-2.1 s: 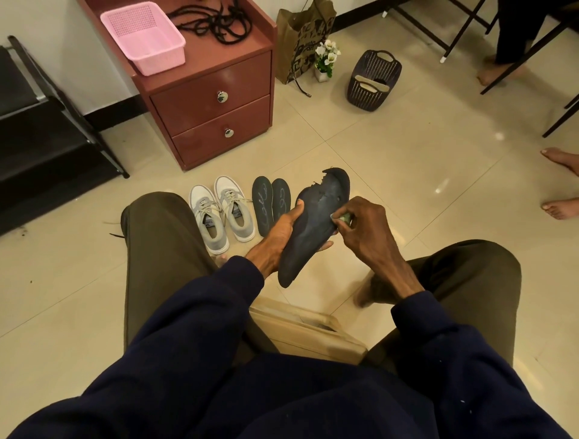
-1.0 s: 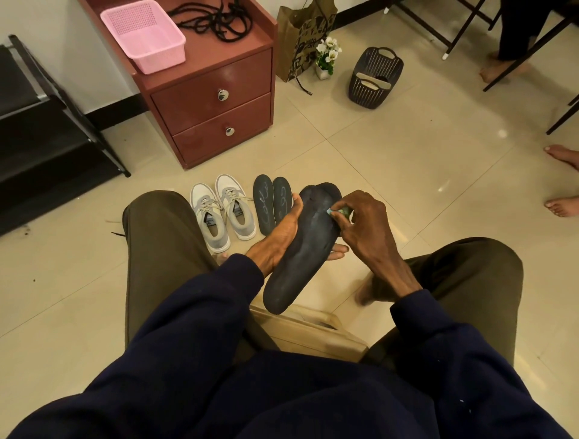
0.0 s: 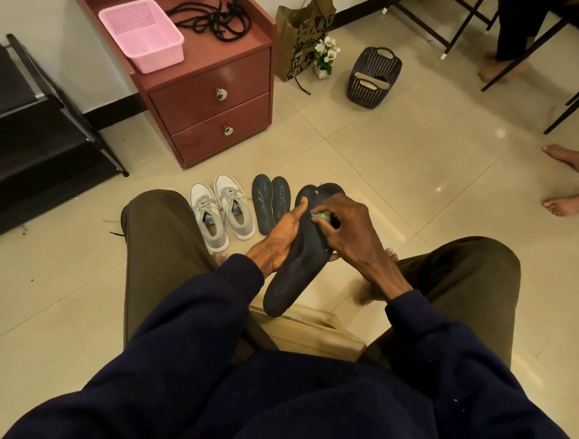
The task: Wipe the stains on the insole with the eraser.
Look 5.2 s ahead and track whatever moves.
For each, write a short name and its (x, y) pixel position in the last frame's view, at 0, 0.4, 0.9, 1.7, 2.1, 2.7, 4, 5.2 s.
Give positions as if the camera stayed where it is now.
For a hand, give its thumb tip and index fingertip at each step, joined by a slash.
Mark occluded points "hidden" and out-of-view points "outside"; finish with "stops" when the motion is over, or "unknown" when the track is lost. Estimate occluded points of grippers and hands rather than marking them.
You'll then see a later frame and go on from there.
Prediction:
black insole with torn toe: (305, 251) (308, 241) (307, 244) (311, 256) (310, 263) (315, 260) (306, 245) (316, 223)
small green eraser: (323, 215) (329, 210) (324, 220) (333, 211) (328, 211) (346, 195) (341, 207) (340, 207)
left hand: (310, 200)/(339, 218) (311, 205)/(335, 216) (315, 203)/(336, 223) (330, 228)/(338, 220) (330, 240)/(336, 219) (336, 245)/(337, 211) (316, 221)/(317, 213) (303, 195)/(331, 213)
right hand: (317, 219)/(317, 212) (324, 216)/(324, 207) (318, 221)/(317, 216) (329, 213)/(326, 209) (328, 209)/(326, 205) (338, 197)/(334, 194) (334, 210)/(332, 207) (332, 208)/(333, 205)

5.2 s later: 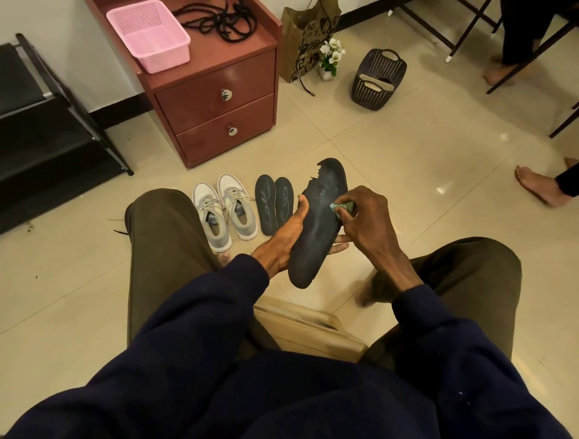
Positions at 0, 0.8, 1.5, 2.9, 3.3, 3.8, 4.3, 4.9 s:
black insole with torn toe: (319, 224) (321, 234) (321, 239) (317, 213) (312, 225) (314, 238) (320, 210) (322, 232)
small green eraser: (343, 207) (349, 202) (350, 202) (318, 230) (326, 224) (325, 219) (314, 234) (357, 207)
left hand: (306, 195)/(334, 214) (327, 207)/(345, 231) (329, 211)/(352, 232) (309, 201)/(329, 211) (316, 204)/(335, 215) (321, 210)/(337, 221) (314, 208)/(333, 219) (323, 209)/(340, 224)
right hand: (335, 209)/(337, 206) (342, 206)/(344, 199) (344, 204)/(346, 200) (311, 236)/(310, 232) (318, 232)/(316, 227) (319, 222)/(318, 218) (310, 232)/(310, 232) (348, 209)/(350, 207)

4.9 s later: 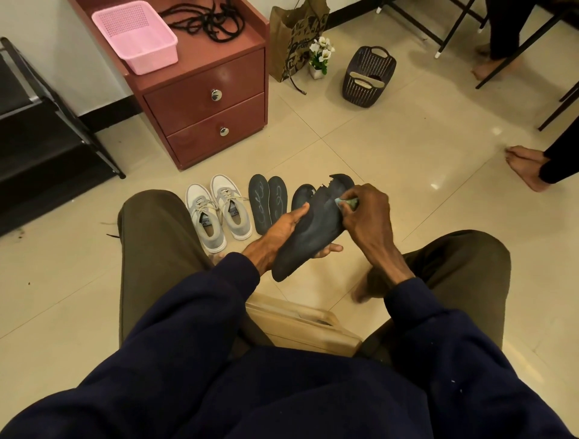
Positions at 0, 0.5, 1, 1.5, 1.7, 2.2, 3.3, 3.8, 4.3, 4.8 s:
black insole with torn toe: (314, 228) (312, 228) (308, 223) (307, 210) (310, 219) (313, 225) (310, 196) (303, 192) (302, 192) (315, 196)
small green eraser: (347, 203) (335, 207) (329, 220) (307, 235) (333, 212) (334, 211) (302, 231) (293, 240) (315, 222) (306, 225)
left hand: (313, 206)/(331, 220) (310, 206)/(328, 218) (304, 203)/(323, 212) (298, 200)/(320, 209) (304, 204)/(320, 214) (311, 207)/(328, 217) (301, 196)/(317, 205) (293, 190)/(315, 198) (289, 190)/(310, 197) (304, 198)/(321, 208)
right hand: (339, 205)/(340, 203) (327, 210)/(327, 207) (317, 231)/(316, 228) (300, 241)/(300, 240) (324, 216)/(326, 213) (325, 216)/(328, 209) (295, 236)/(293, 232) (291, 241)/(291, 236) (307, 228)/(307, 223) (295, 234)/(294, 229)

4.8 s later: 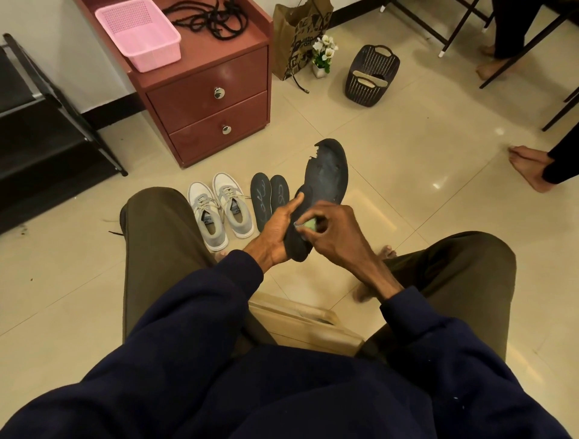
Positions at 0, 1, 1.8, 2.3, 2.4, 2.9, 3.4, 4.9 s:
black insole with torn toe: (318, 195) (313, 198) (323, 198) (319, 221) (325, 222) (318, 214) (314, 209) (317, 239)
small green eraser: (308, 224) (304, 242) (312, 229) (332, 204) (345, 197) (339, 211) (327, 223) (349, 199)
left hand: (307, 197)/(324, 207) (303, 197)/(322, 206) (309, 202)/(325, 209) (315, 207)/(333, 217) (317, 208)/(334, 219) (310, 206)/(326, 212) (310, 204)/(323, 212) (318, 212)/(341, 220)
right hand: (297, 233)/(297, 228) (298, 243)/(296, 240) (308, 228)/(305, 224) (323, 207)/(323, 203) (335, 201)/(336, 197) (331, 215)/(333, 210) (319, 234)/(318, 230) (342, 201)/(342, 198)

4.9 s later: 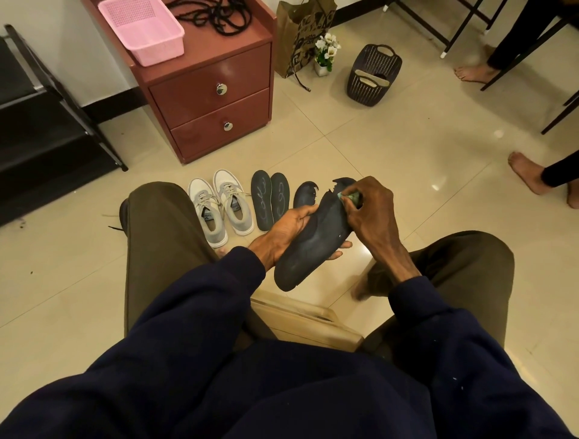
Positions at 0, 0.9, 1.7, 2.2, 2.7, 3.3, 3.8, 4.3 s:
black insole with torn toe: (318, 236) (316, 242) (310, 234) (306, 222) (306, 215) (303, 209) (301, 228) (314, 224)
small green eraser: (351, 196) (358, 193) (342, 206) (322, 225) (341, 208) (336, 204) (327, 200) (345, 195)
left hand: (320, 209)/(342, 217) (323, 212)/(340, 216) (315, 198)/(333, 207) (301, 195)/(313, 205) (295, 187)/(308, 195) (296, 189)/(304, 196) (312, 206)/(327, 206) (319, 199)/(341, 205)
right hand: (344, 199)/(344, 196) (344, 195)/(343, 191) (335, 214)/(331, 209) (319, 233)/(315, 228) (332, 214)/(330, 209) (327, 204)/(328, 200) (322, 199)/(324, 192) (341, 195)/(340, 190)

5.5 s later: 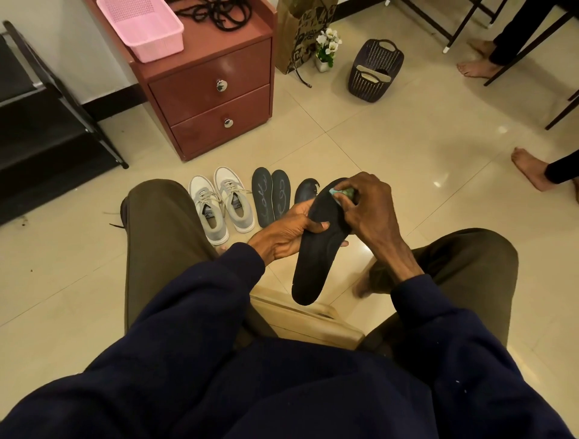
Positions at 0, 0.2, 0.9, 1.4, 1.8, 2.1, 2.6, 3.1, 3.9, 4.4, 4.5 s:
black insole with torn toe: (323, 242) (324, 246) (327, 248) (325, 246) (326, 246) (326, 248) (327, 249) (326, 248) (325, 253) (320, 245) (323, 247)
small green eraser: (344, 193) (331, 202) (358, 187) (347, 187) (364, 188) (359, 188) (363, 188) (362, 189) (343, 189) stops
left hand: (330, 230)/(339, 205) (327, 239)/(337, 205) (331, 242)/(337, 195) (331, 233)/(336, 194) (330, 236)/(335, 196) (333, 241)/(340, 196) (332, 241)/(335, 197) (332, 237)/(335, 194) (330, 241)/(340, 205) (330, 208)/(348, 195) (327, 198)/(347, 194)
right hand: (341, 193)/(341, 189) (322, 208)/(321, 203) (350, 185)/(349, 181) (339, 186)/(340, 183) (355, 183)/(355, 181) (354, 179)/(354, 179) (355, 188)/(353, 182) (357, 184)/(357, 182) (337, 189)/(338, 183) (342, 193)/(339, 187) (341, 192)/(339, 187)

